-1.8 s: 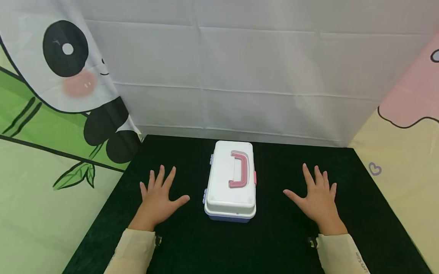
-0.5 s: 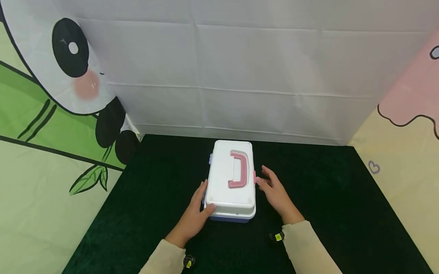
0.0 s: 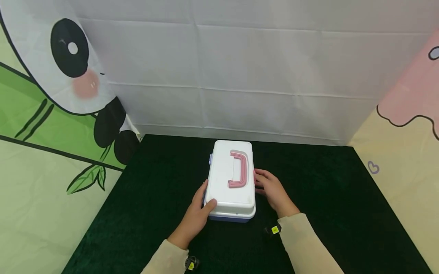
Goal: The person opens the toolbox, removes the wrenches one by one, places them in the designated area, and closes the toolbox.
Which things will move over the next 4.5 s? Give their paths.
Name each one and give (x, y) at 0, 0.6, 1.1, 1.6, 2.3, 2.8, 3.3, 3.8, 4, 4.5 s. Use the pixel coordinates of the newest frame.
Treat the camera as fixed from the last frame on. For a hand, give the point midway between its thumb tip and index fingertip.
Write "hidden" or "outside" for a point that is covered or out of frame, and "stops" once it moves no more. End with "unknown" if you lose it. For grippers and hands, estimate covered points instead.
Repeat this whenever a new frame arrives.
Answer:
right hand: (247, 170) (247, 171) (248, 168) (250, 166) (250, 169) (250, 169) (251, 169) (254, 168) (253, 169) (259, 170)

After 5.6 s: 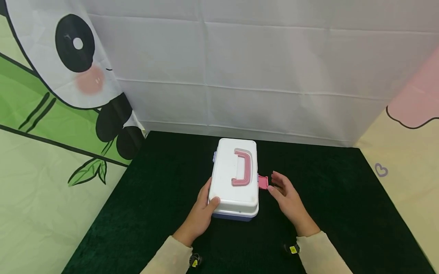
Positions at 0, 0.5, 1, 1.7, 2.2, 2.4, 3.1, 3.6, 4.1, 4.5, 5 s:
white and purple toolbox: (234, 179) (234, 180) (233, 179) (231, 181) (231, 181) (231, 181) (231, 176) (231, 175) (230, 174) (228, 173) (225, 173)
left hand: (210, 185) (209, 185) (222, 187) (244, 199) (244, 200) (244, 199) (240, 190) (230, 183) (222, 182) (207, 176) (189, 172)
right hand: (263, 178) (250, 198) (243, 198) (242, 200) (241, 200) (241, 200) (244, 199) stops

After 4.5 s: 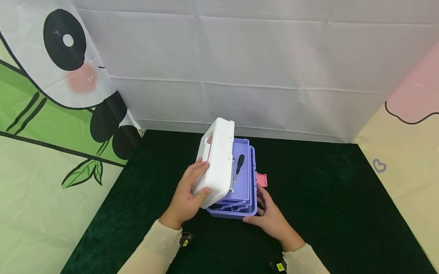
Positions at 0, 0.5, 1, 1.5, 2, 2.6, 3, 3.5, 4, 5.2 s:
white and purple toolbox: (226, 172) (223, 172) (218, 172) (216, 172) (213, 173) (211, 174) (210, 174) (209, 176) stops
left hand: (205, 176) (187, 172) (169, 172) (163, 173) (157, 174) (158, 180) (151, 184) (152, 193) stops
right hand: (244, 197) (244, 197) (244, 197) (245, 197) (245, 197) (244, 197) (244, 197) (244, 197) (245, 197) (225, 186)

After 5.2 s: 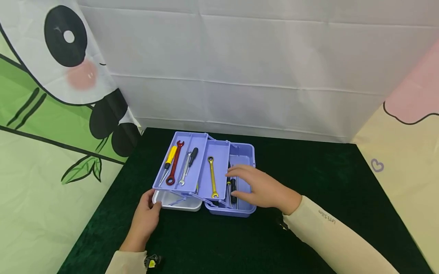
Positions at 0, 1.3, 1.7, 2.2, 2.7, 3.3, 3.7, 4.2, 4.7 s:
gold wrench: (213, 177) (213, 178) (216, 178) (218, 177) (219, 177) (219, 176) (227, 175) (236, 173) (254, 174)
right hand: (224, 184) (203, 183) (205, 184) (211, 183) (213, 181) (214, 180) (220, 178) (231, 175) (242, 170)

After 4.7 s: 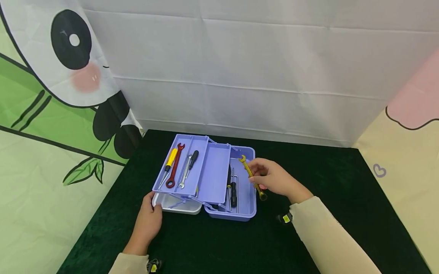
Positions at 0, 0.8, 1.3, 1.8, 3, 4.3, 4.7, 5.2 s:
gold wrench: (253, 178) (275, 179) (271, 187) (271, 190) (271, 191) hidden hidden (271, 190)
right hand: (242, 173) (268, 172) (263, 180) (263, 184) (265, 185) (224, 152) (199, 160) (181, 168)

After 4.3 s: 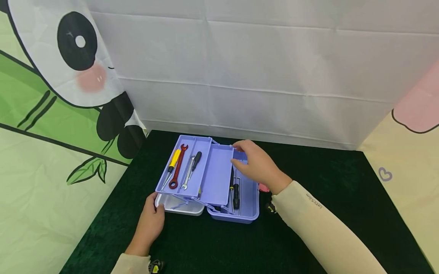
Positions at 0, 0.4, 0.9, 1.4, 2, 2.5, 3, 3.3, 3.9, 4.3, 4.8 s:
right hand: (227, 154) (202, 161) (184, 169) (176, 175) (177, 179) (181, 180) (182, 181) stops

